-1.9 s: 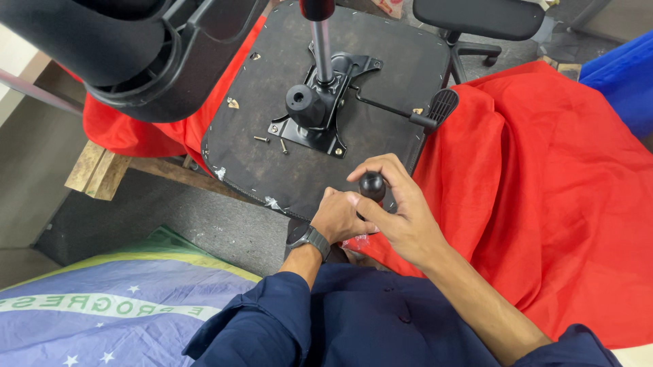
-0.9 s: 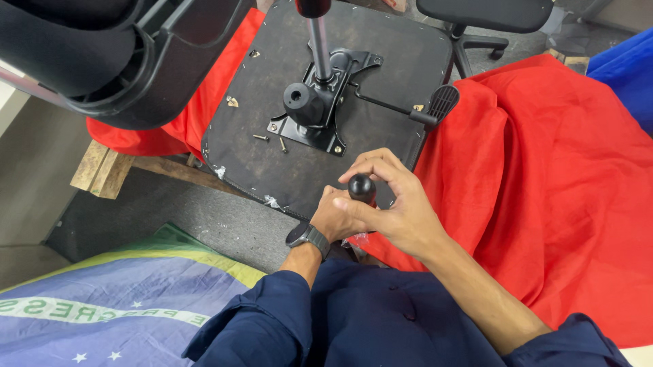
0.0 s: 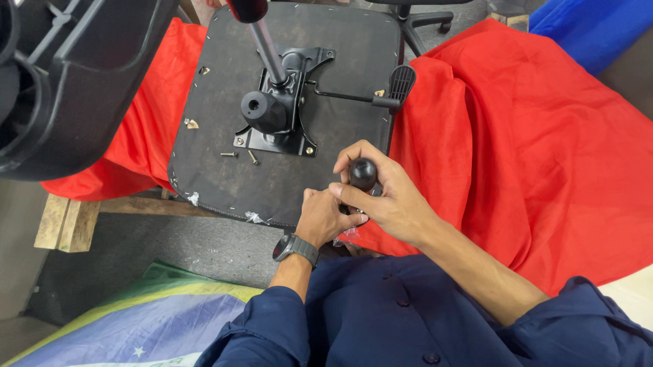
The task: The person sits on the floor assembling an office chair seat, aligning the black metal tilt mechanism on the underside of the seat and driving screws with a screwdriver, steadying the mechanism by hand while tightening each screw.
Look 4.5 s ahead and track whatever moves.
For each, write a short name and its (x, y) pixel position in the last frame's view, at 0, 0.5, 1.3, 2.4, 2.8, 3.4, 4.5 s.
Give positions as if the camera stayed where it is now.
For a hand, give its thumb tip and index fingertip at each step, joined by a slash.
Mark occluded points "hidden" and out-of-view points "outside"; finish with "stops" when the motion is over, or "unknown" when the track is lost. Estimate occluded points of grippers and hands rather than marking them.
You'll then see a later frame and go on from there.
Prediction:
black-handled screwdriver: (362, 176) (359, 191) (370, 188) (364, 179) (351, 186) (370, 181) (364, 164)
right hand: (334, 190)/(340, 177) (329, 210)/(352, 184) (333, 198)/(355, 189) (334, 194)/(347, 182) (332, 203)/(345, 178) (332, 187)/(357, 182) (345, 176)/(345, 156)

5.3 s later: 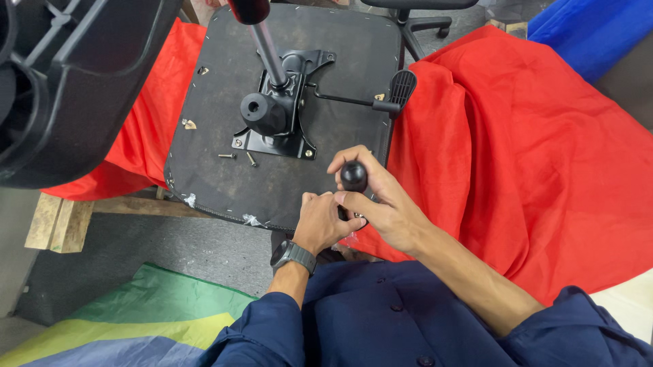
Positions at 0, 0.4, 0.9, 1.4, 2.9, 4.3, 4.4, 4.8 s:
black-handled screwdriver: (353, 179) (368, 191) (354, 174) (374, 186) (374, 182) (338, 208) (345, 208) (347, 200)
left hand: (363, 224)/(346, 225) (365, 223)/(352, 214) (366, 223)/(348, 223) (366, 222)/(350, 221) (366, 221)/(352, 217) (364, 222)/(357, 215) (367, 220)/(359, 209) (377, 229)/(368, 213)
right hand: (339, 196)/(337, 178) (332, 197)/(359, 186) (343, 193)/(338, 168) (333, 189)/(361, 181) (337, 189)/(362, 179) (312, 225)/(330, 200) (310, 220)/(337, 198) (315, 207)/(330, 201)

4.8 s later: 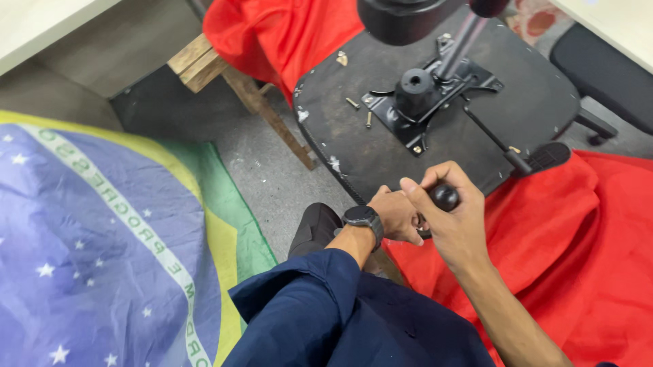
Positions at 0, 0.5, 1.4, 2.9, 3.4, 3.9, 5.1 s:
black-handled screwdriver: (440, 200) (434, 186) (444, 199) (522, 203) (524, 200) (516, 193) (389, 128)
silver screw: (368, 119) (368, 119) (368, 119) (368, 119) (375, 124) (374, 122) (342, 118)
left hand: (418, 247)/(420, 229) (415, 241)/(414, 226) (428, 230)/(437, 212) (412, 232)/(427, 228) (381, 138)/(371, 124) (373, 131)/(363, 132) (343, 119)/(338, 133)
right hand: (409, 185)/(424, 190) (411, 191)/(419, 175) (405, 185)/(438, 188) (507, 185)/(537, 183) (500, 183)/(532, 181) (508, 179)/(536, 179) (412, 118)/(429, 109)

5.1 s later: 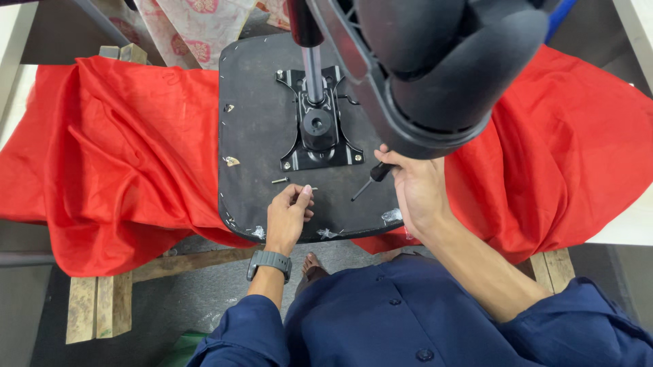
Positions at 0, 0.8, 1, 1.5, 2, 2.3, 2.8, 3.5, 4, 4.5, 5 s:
black-handled screwdriver: (380, 172) (321, 180) (313, 186) (262, 196) (231, 196) (261, 180) (262, 187) (256, 194) (261, 194) (261, 195) (284, 189)
silver screw: (311, 190) (215, 208) (209, 216) (203, 216) (176, 196) (171, 197) (189, 190) (194, 195) (165, 179) (163, 173) (163, 173)
left hand: (307, 187)/(311, 199) (247, 196)/(249, 209) (241, 204)/(244, 213) (234, 195)/(242, 209) (215, 183)/(228, 181) (215, 185)/(230, 187) (238, 193)/(244, 181) (241, 195)/(250, 189) (210, 173)/(229, 160) (218, 169)/(228, 166) (217, 169)/(223, 164)
right hand: (389, 151)/(394, 135) (314, 162)/(327, 155) (303, 168)/(317, 162) (243, 197)/(252, 185) (215, 208)/(216, 191) (251, 176)/(260, 163) (250, 177)/(261, 169) (246, 182)/(258, 174) (248, 182)/(262, 175) (249, 182)/(264, 175) (268, 180)/(283, 171)

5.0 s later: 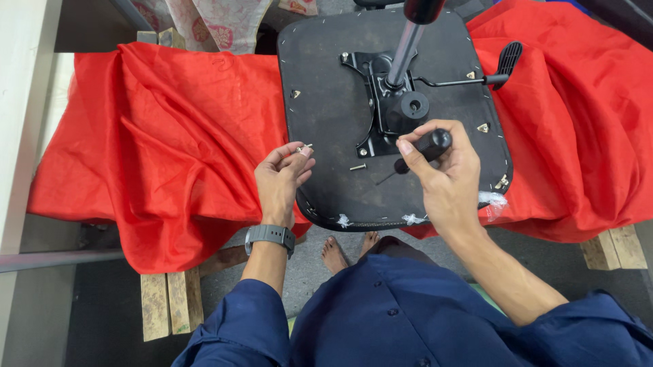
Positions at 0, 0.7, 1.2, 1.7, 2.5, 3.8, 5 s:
black-handled screwdriver: (418, 153) (388, 173) (375, 122) (375, 114) (381, 116) (386, 122) (354, 103)
silver screw: (305, 148) (308, 141) (283, 81) (284, 80) (281, 78) (279, 71) (285, 67)
left hand: (305, 149)/(303, 145) (305, 146)/(303, 140) (283, 88)/(279, 85) (282, 86)/(278, 81) (281, 85)/(282, 75) (279, 81)/(280, 63) (350, 86)/(359, 81)
right hand: (401, 146)/(414, 136) (366, 189)/(369, 172) (351, 133)/(357, 121) (350, 124)/(358, 114) (354, 125)/(363, 114) (359, 128)/(368, 117) (342, 128)/(383, 62)

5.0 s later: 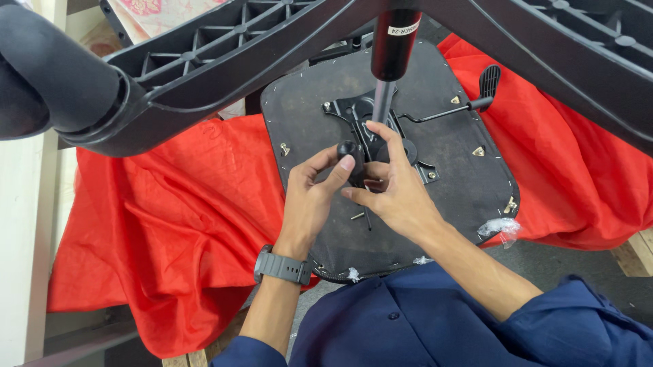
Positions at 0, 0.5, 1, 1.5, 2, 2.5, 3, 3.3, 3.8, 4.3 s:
black-handled screwdriver: (354, 169) (333, 163) (239, 127) (241, 124) (249, 120) (255, 117) (248, 112) (255, 121) (262, 124) (256, 120)
left hand: (348, 159)/(356, 148) (349, 142)/(345, 155) (221, 87)/(226, 101) (215, 90)/(221, 101) (223, 87)/(227, 97) (244, 76)/(240, 88) (259, 95)/(246, 91) (274, 112)/(263, 111) (285, 118)/(272, 112) (278, 124)/(268, 112)
right hand: (347, 195)/(375, 125) (345, 197)/(359, 146) (369, 237)/(375, 238) (379, 231)/(385, 233) (379, 230)/(384, 233) (379, 231)/(385, 234) (365, 233)/(369, 230) (310, 193)/(301, 154) (285, 160)/(294, 65) (273, 141)/(270, 30)

